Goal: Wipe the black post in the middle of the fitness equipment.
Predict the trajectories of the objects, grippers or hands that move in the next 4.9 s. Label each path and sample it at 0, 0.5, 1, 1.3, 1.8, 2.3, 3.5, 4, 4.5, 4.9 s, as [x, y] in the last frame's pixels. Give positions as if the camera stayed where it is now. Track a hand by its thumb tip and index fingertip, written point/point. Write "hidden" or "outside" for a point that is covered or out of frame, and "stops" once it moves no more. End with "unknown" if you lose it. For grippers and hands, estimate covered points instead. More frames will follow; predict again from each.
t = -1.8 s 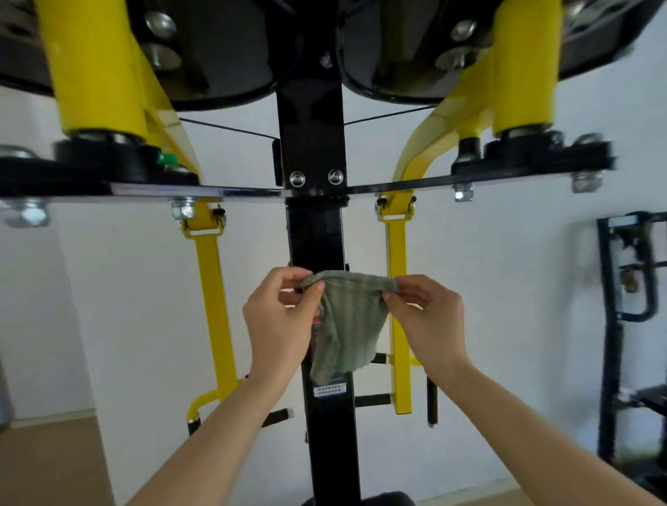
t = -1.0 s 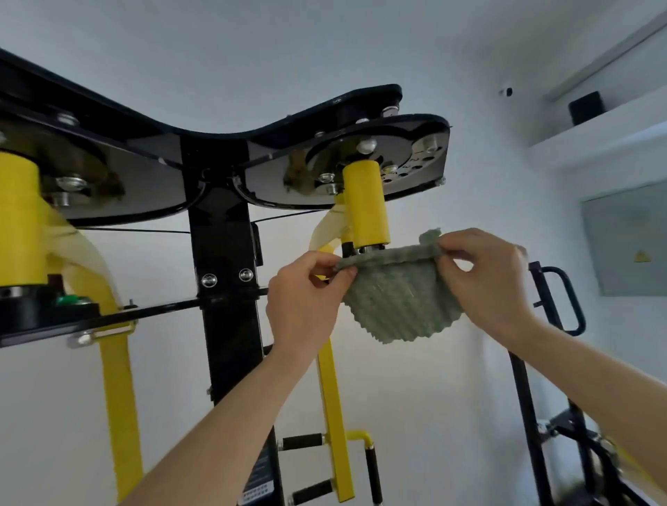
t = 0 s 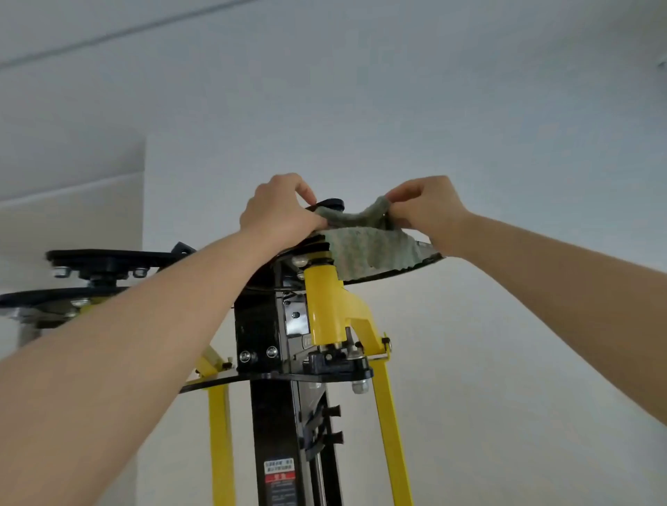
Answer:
green striped cleaning cloth: [370, 240] [375, 251] [415, 254] [426, 256] [435, 258] [459, 268] [388, 275] [379, 280] [390, 275] [370, 284]
left hand: [328, 216]/[316, 205] [354, 225]/[358, 227] [398, 237]/[401, 230] [413, 242]/[414, 237] [432, 243]/[432, 241] [461, 258]/[462, 256] [380, 267]/[372, 230] [378, 266]/[371, 231] [391, 275]/[377, 232] [394, 283]/[379, 233]
right hand: [390, 213]/[384, 206] [378, 228]/[369, 225] [414, 231]/[406, 231] [422, 235]/[416, 236] [437, 237]/[433, 239] [465, 253]/[464, 258] [394, 273]/[382, 265] [395, 271]/[381, 267] [400, 266]/[399, 261] [375, 274]/[367, 273]

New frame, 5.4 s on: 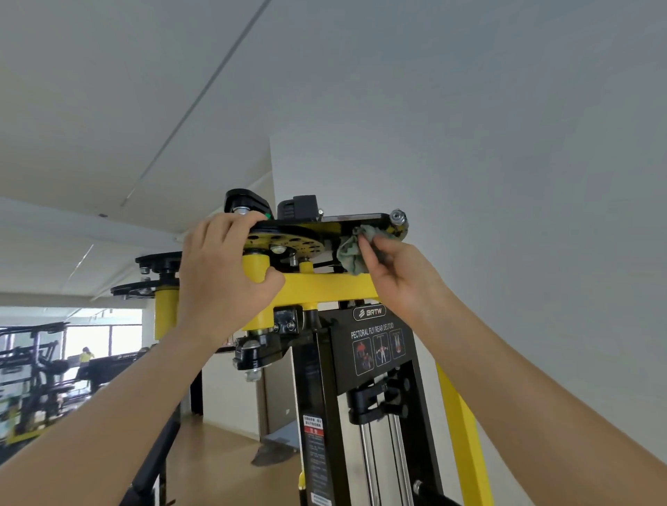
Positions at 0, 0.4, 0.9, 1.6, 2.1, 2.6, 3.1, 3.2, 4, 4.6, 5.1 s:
green striped cleaning cloth: [356, 250] [352, 254] [336, 279] [347, 283] [334, 289] [371, 294] [330, 304] [330, 301] [341, 302] [335, 304] [367, 301]
left hand: [271, 268]/[262, 220] [268, 272]/[261, 219] [249, 274]/[257, 213] [255, 278]/[255, 216] [309, 326]/[312, 282] [311, 334]/[299, 280] [310, 345]/[316, 287] [310, 353]/[328, 300] [306, 356]/[319, 307] [300, 346]/[315, 296] [295, 347]/[315, 296]
right hand: [367, 240]/[363, 233] [356, 239]/[357, 235] [335, 292]/[330, 267] [341, 301]/[345, 274] [327, 310]/[327, 280] [375, 306]/[371, 272] [329, 315]/[321, 274] [329, 315]/[317, 273] [334, 308]/[335, 272] [333, 308]/[332, 271] [366, 299]/[361, 272]

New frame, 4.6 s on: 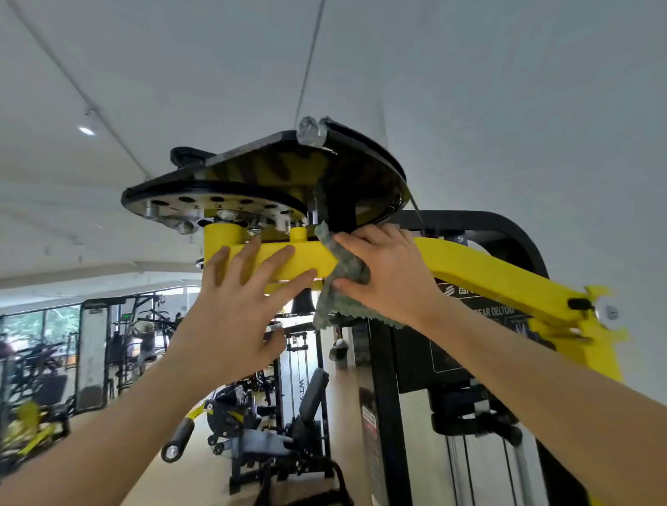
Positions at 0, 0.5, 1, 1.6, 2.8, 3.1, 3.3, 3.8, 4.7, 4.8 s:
green striped cleaning cloth: [342, 280] [399, 276] [448, 241] [393, 206] [318, 282] [279, 289] [299, 284] [388, 276] [496, 289] [511, 294]
left hand: [278, 331]/[304, 270] [272, 333]/[304, 269] [337, 301]/[343, 257] [309, 233]/[330, 167] [261, 327]/[260, 290] [271, 306]/[264, 270] [275, 285]/[267, 273] [377, 273]/[356, 251] [495, 281]/[491, 251] [514, 287]/[507, 262]
right hand: [336, 284]/[340, 236] [393, 273]/[391, 233] [442, 214]/[435, 205] [379, 194]/[366, 154] [311, 286]/[314, 248] [272, 293]/[270, 249] [310, 290]/[299, 246] [387, 286]/[390, 238] [513, 296]/[504, 268] [534, 302]/[528, 281]

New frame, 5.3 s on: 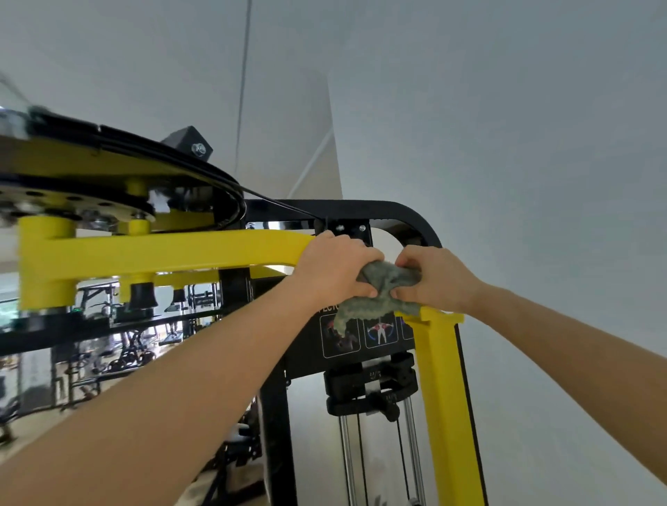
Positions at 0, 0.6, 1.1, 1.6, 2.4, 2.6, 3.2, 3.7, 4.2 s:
green striped cleaning cloth: [378, 290] [266, 267] [218, 274] [249, 333] [282, 276] [314, 281] [396, 312] [382, 304] [280, 277]
left hand: [384, 286]/[384, 252] [249, 268]/[245, 225] [194, 271]/[192, 254] [227, 309]/[225, 315] [266, 264]/[264, 267] [303, 264]/[301, 264] [390, 298]/[386, 296] [374, 286]/[368, 284] [272, 260]/[267, 258]
right hand: [391, 294]/[397, 276] [273, 262]/[273, 227] [233, 250]/[230, 247] [256, 289]/[259, 286] [335, 251]/[323, 232] [376, 269]/[370, 254] [401, 281]/[391, 262] [403, 282]/[397, 260] [395, 284]/[395, 259]

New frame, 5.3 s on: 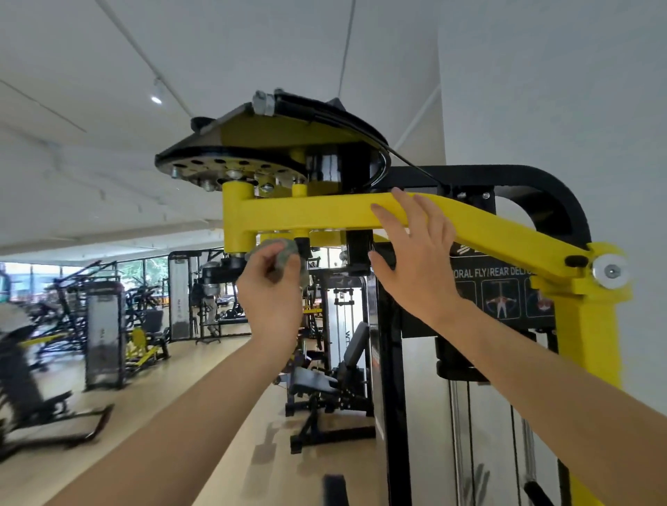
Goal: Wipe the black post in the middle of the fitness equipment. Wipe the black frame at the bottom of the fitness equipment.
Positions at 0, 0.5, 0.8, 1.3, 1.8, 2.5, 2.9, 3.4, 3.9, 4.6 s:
green striped cleaning cloth: [283, 257] [277, 251] [305, 244] [311, 236] [393, 309] outside outside [394, 403] [389, 312] [381, 317]
left hand: [293, 258]/[289, 248] [304, 267]/[311, 267] [321, 246]/[325, 236] [312, 230]/[307, 206] [394, 291]/[402, 276] [430, 484]/[439, 469] [442, 489]/[447, 498] [379, 359]/[384, 360] [360, 286]/[361, 286] [384, 284]/[377, 287]
right hand: [374, 251]/[379, 209] [371, 234]/[368, 195] [372, 232]/[367, 194] [373, 235]/[367, 196] [421, 284]/[410, 244] [481, 471]/[475, 475] outside/[433, 501] [418, 392]/[423, 394] [400, 301]/[403, 277] [386, 303]/[390, 288]

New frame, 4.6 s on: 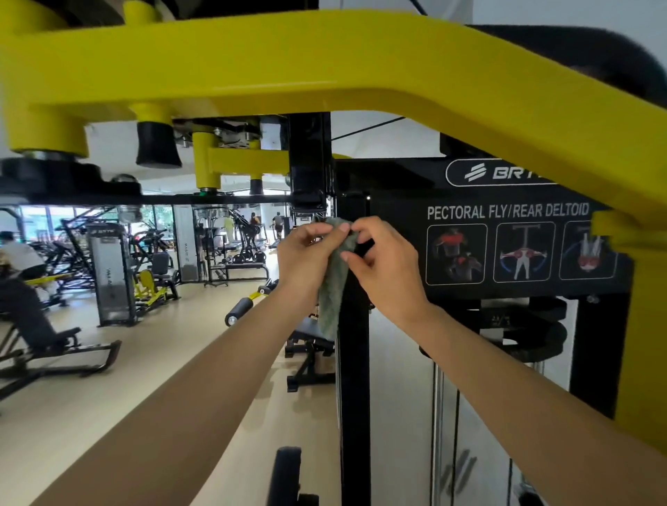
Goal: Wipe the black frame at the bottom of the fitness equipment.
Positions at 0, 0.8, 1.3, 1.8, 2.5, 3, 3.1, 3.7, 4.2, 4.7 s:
green striped cleaning cloth: [336, 273] [345, 259] [349, 330] [350, 362] [351, 364] [355, 439] [356, 458] outside outside outside
left hand: [344, 226]/[334, 230] [341, 240]/[333, 221] [341, 321]/[334, 295] [337, 357]/[334, 328] [341, 355]/[333, 325] [341, 439]/[337, 409] [343, 460]/[338, 431] outside outside outside
right hand: [344, 254]/[351, 231] [359, 258]/[360, 228] [363, 334]/[368, 306] [361, 359]/[361, 332] [363, 355]/[366, 335] [360, 439]/[369, 406] [362, 458]/[369, 421] outside outside outside

